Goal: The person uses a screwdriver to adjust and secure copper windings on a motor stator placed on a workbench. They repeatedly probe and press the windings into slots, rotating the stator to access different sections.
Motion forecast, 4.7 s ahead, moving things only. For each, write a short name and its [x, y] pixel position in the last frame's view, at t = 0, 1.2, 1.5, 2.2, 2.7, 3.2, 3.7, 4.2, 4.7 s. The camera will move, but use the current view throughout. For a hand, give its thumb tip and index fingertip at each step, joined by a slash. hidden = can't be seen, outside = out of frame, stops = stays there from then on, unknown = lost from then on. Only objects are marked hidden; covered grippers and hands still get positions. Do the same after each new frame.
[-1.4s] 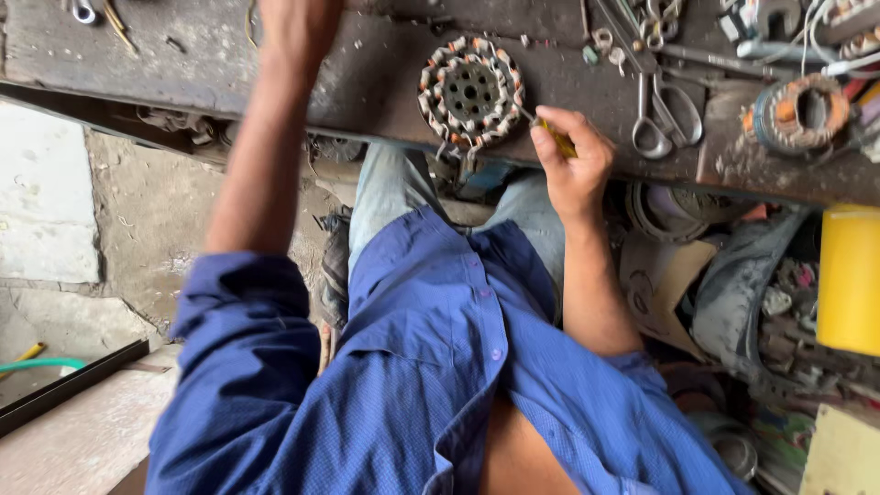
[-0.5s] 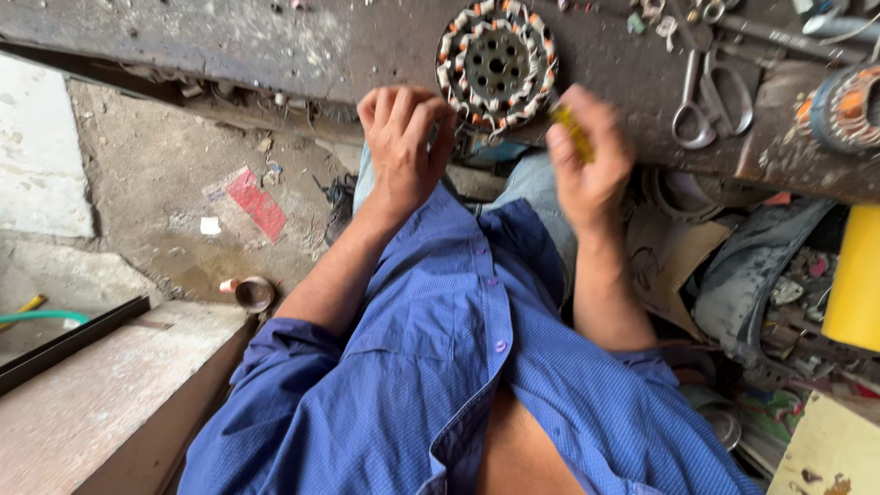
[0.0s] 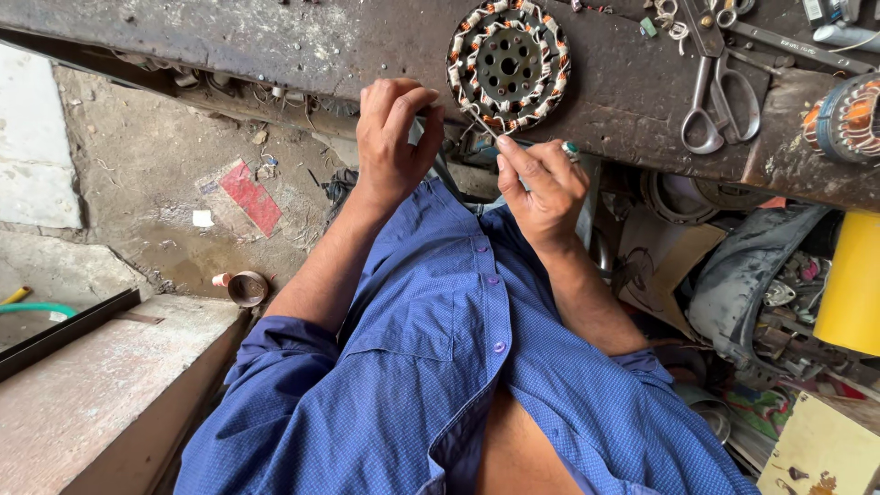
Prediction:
yellow-handled screwdriver: [500, 140] [531, 129] [547, 128] [541, 127] [537, 114] [539, 101] stops
flat round stator with copper windings: [507, 66] [529, 40] [530, 40] [533, 34] stops
left hand: [436, 108]/[432, 93] [476, 129]/[474, 79] [483, 126]/[475, 79] [501, 100]/[509, 72] [503, 96]/[509, 68] [497, 92]/[506, 62] [500, 97]/[505, 64] stops
right hand: [499, 154]/[500, 136] [545, 121]/[534, 115] [542, 125]/[548, 111] [534, 139]/[546, 121] [533, 131]/[540, 115] [539, 115]/[542, 99] stops

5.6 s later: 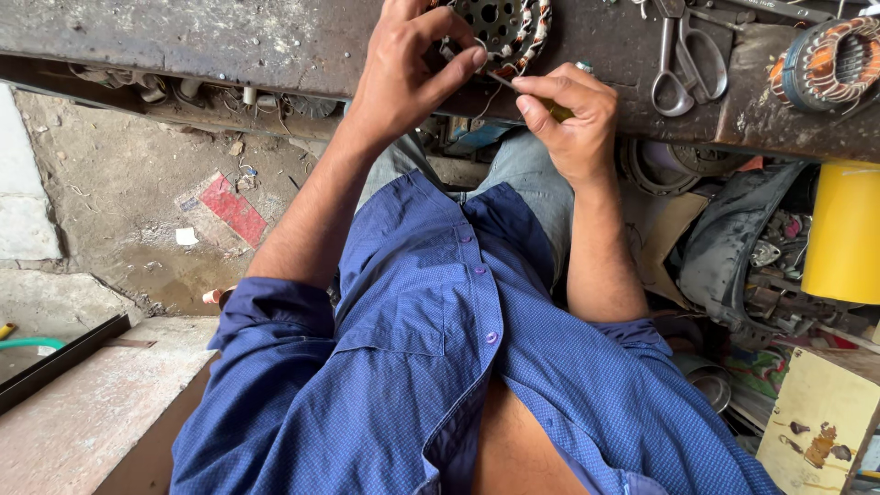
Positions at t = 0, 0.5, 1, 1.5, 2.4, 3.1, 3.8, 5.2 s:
yellow-handled screwdriver: [531, 96] [531, 100] [531, 97] [528, 97] [513, 116] [514, 111] [541, 108] [582, 72]
left hand: [475, 61]/[462, 47] [470, 64]/[466, 47] [456, 79]/[473, 64] [457, 69]/[455, 54] [455, 59]/[455, 45] [455, 53]/[448, 42] [465, 74]/[458, 62] [461, 88]/[455, 71]
right hand: [518, 100]/[519, 82] [514, 94]/[515, 77] [512, 96]/[515, 81] [519, 105]/[526, 91] [508, 121]/[513, 104] [502, 115]/[511, 98] [540, 109]/[544, 98] [575, 77]/[588, 63]

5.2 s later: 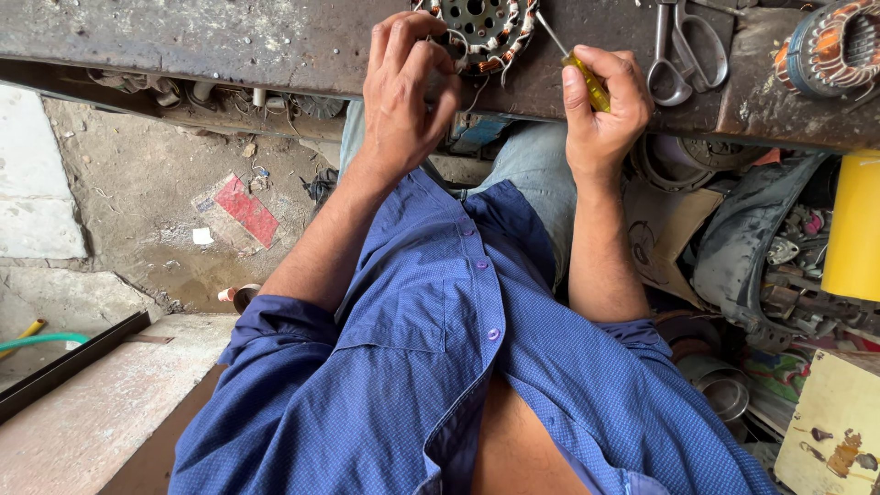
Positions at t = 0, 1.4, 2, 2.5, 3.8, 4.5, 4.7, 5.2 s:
yellow-handled screwdriver: [573, 62] [571, 62] [568, 68] [565, 69] [498, 109] [511, 104] [509, 102] [502, 106]
left hand: [450, 82]/[443, 64] [490, 149]/[484, 90] [479, 122]/[485, 97] [461, 95]/[471, 73] [448, 83]/[429, 38] [442, 79]/[420, 56] stops
right hand: [567, 67]/[579, 52] [564, 68]/[576, 54] [557, 73]/[572, 58] [559, 75]/[571, 60] [488, 112]/[491, 89] [499, 103]/[503, 82] [497, 103]/[502, 83] [492, 105]/[497, 85]

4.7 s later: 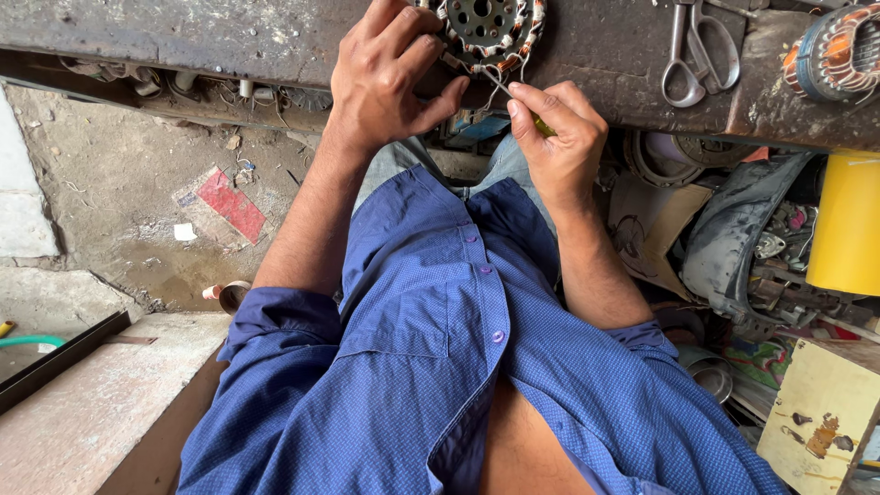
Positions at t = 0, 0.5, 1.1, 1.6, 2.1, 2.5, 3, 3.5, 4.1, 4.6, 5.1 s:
yellow-handled screwdriver: [521, 103] [514, 107] [520, 101] [525, 89] [526, 93] [521, 92] [526, 97] [526, 94] [514, 101] [519, 95] [532, 82]
right hand: [509, 104]/[515, 83] [504, 106]/[511, 85] [504, 94]/[512, 84] [512, 85]/[516, 71] [510, 89]/[515, 79] [509, 83]/[515, 74] [511, 89]/[518, 78] [511, 88]/[517, 78] [504, 90]/[511, 87] [506, 86]/[512, 85] [514, 76]/[519, 72]

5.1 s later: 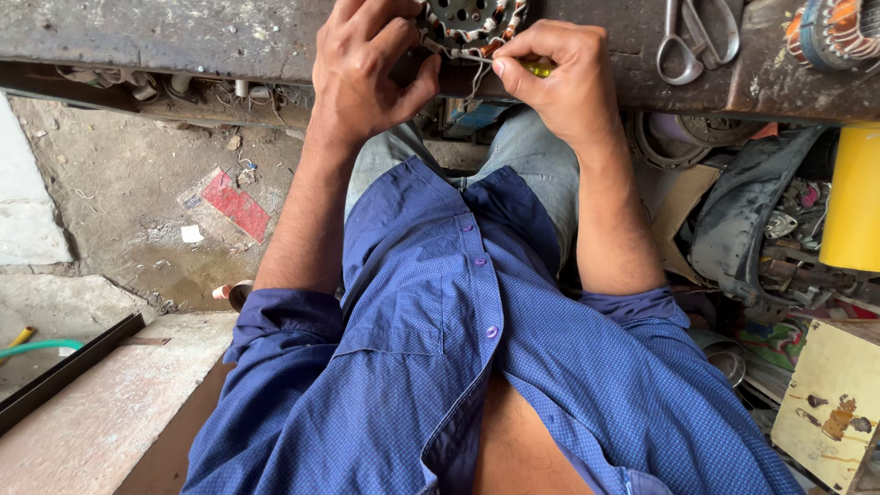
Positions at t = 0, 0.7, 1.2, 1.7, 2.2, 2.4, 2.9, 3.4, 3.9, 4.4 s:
yellow-handled screwdriver: [517, 66] [512, 48] [509, 18] [515, 11] [547, 12] [517, 72] [525, 67] [515, 69] [522, 53] [542, 48]
left hand: [426, 63]/[404, 46] [427, 61]/[407, 43] [425, 68]/[420, 39] [450, 57]/[440, 51] [442, 48]/[439, 34] [421, 30]/[416, 21] [425, 33]/[418, 27] [431, 38]/[422, 29] [452, 56]/[445, 26] [455, 81]/[446, 74]
right hand: [498, 61]/[503, 56] [497, 51]/[501, 47] [509, 20]/[511, 23] [517, 12]/[517, 9] [528, 20]/[532, 10] [498, 66]/[500, 53] [506, 67]/[508, 57] [499, 67]/[503, 59] [514, 49]/[513, 41] [545, 44]/[542, 33]

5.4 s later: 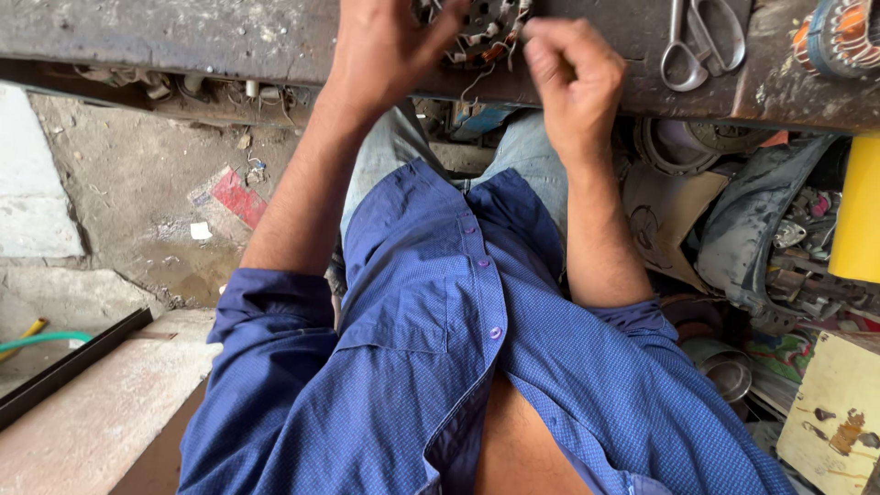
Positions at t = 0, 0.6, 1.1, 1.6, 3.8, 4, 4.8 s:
yellow-handled screwdriver: [539, 47] [528, 69] [518, 75] [520, 79] [528, 41] [554, 27] [552, 81]
flat round stator with copper windings: hidden hidden [476, 8] [475, 9] [493, 17] [493, 15] [493, 6]
right hand: [530, 38]/[529, 29] [516, 64]/[514, 56] [506, 70]/[510, 61] [503, 75]/[506, 67] [526, 51]/[527, 39] [573, 29]/[565, 20] [539, 79]/[543, 70]

